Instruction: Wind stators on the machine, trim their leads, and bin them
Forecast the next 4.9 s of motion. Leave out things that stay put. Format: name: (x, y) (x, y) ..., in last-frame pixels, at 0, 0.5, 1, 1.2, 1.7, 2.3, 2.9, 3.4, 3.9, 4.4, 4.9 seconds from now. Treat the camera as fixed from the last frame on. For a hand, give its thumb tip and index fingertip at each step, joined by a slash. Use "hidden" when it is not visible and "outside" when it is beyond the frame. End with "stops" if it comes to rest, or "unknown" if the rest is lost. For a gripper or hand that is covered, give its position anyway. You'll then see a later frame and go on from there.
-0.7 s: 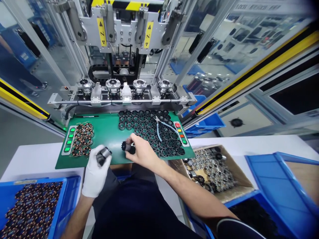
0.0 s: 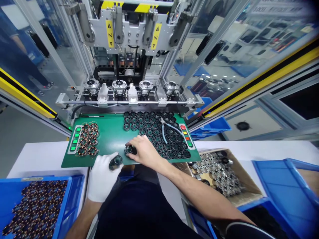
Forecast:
unwound stator with black insulator: (116, 162) (113, 125) (149, 66) (147, 72) (145, 74) (150, 82) (146, 83) stops
unwound stator with black insulator: (131, 150) (159, 102) (178, 69) (175, 76) (173, 76) (169, 84) (170, 85) (173, 84) stops
left hand: (118, 161)/(117, 153) (121, 130)/(116, 118) (152, 74)/(148, 65) (149, 78)/(147, 69) (147, 81)/(146, 74) (151, 93)/(149, 77) (88, 89)/(86, 79) (121, 91)/(120, 82) (128, 130)/(120, 120) (113, 167)/(107, 161) (96, 157)/(92, 154)
right hand: (127, 154)/(127, 146) (161, 107)/(154, 99) (179, 72)/(177, 67) (177, 80)/(173, 73) (177, 81)/(170, 75) (174, 91)/(170, 77) (174, 90)/(171, 80) (150, 89)/(147, 75) (202, 138)/(198, 135) (197, 148)/(189, 143) (193, 149)/(188, 148)

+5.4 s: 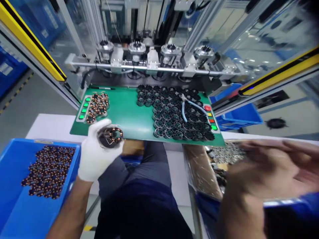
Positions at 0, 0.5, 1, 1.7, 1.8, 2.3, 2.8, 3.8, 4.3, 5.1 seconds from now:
copper-wound stator: (112, 137) (156, 167) (150, 162) (153, 154) (153, 157) (151, 162) (152, 171) (149, 162) (144, 164) (140, 162)
left hand: (120, 140)/(110, 122) (148, 176)/(146, 149) (138, 167)/(140, 166) (138, 168)/(139, 171) (137, 167)/(138, 167) (137, 162)/(136, 166) (146, 168)/(144, 170) (143, 175)/(134, 154) unknown
right hand: (194, 137)/(194, 118) (154, 168)/(148, 151) (148, 162)/(146, 152) (154, 157)/(150, 149) (153, 163)/(151, 150) (151, 164)/(147, 151) (147, 179)/(145, 158) (147, 168)/(147, 152) (143, 164)/(146, 164) (148, 162)/(149, 162)

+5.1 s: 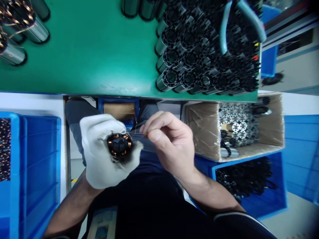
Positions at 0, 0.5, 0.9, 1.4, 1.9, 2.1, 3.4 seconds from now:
copper-wound stator: (120, 145) (128, 147) (131, 146) (136, 153) (145, 150) (138, 150) (159, 160)
left hand: (137, 138)/(125, 132) (132, 139)/(130, 135) (125, 134)/(132, 151) (139, 155)/(144, 142) (142, 155)/(146, 144) (140, 153)/(143, 140) (145, 161)/(156, 157)
right hand: (140, 138)/(142, 136) (129, 142)/(133, 138) (142, 150)/(145, 151) (158, 164)/(156, 149) (155, 165)/(176, 164) (164, 168)/(176, 156) (177, 186)/(180, 175)

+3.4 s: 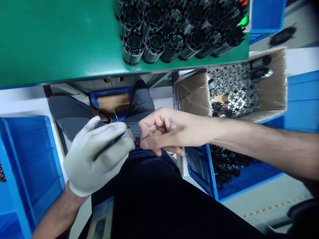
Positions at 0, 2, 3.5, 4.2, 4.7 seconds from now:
copper-wound stator: (127, 137) (63, 19) stops
copper-wound stator: hidden (112, 98) (110, 113) (100, 130) (89, 121)
left hand: (125, 143)/(131, 136) (96, 132)/(95, 130) (98, 121)/(91, 115) (111, 132)/(105, 113) (115, 123)/(88, 107)
right hand: (141, 159)/(153, 149) (100, 104)/(103, 90) (104, 123)/(106, 91) (111, 102)/(118, 104) (102, 124)/(106, 123)

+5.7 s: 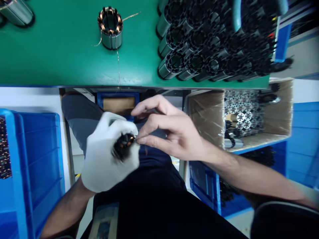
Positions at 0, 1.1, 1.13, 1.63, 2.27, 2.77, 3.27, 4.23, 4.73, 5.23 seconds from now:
copper-wound stator: (125, 144) (146, 150) (142, 143) (148, 145) (140, 142) (94, 111) (77, 25) stops
copper-wound stator: (17, 11) (17, 11) (17, 11) (17, 11) (17, 11) (17, 11) outside (148, 121) (160, 117) (142, 129)
left hand: (134, 132)/(134, 132) (143, 146)/(146, 132) (142, 145)/(145, 130) (148, 148)/(155, 143) (141, 144)/(141, 128) (101, 120)/(95, 112) (49, 27)/outside (142, 143)/(147, 128) (125, 130)/(126, 131) (125, 124)/(124, 127)
right hand: (136, 147)/(139, 145) (154, 160)/(171, 155) (154, 160)/(175, 154) (156, 155)/(174, 156) (163, 146)/(170, 146) (116, 143)/(114, 127) (116, 153)/(114, 150) (152, 126)/(140, 107) (167, 116)/(153, 103) (150, 134)/(138, 114)

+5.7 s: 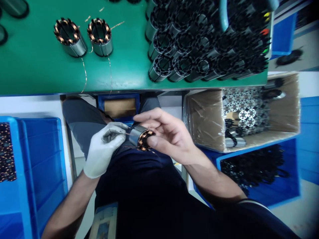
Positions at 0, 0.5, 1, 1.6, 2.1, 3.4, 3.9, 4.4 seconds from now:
copper-wound stator: (141, 137) (132, 143) (121, 146) (119, 145) (122, 148) (133, 153) (135, 157) (130, 145)
left hand: (124, 133)/(123, 137) (140, 148)/(129, 113) (127, 137)/(121, 128) (146, 142)/(125, 126) (131, 139)/(129, 130) (140, 153)/(143, 138) unknown
right hand: (143, 142)/(133, 119) (132, 150)/(126, 114) (146, 120)/(147, 123) (139, 135)/(144, 136) (124, 145)/(126, 140) (139, 171)/(153, 168) (144, 171)/(158, 169) (146, 164)/(153, 155)

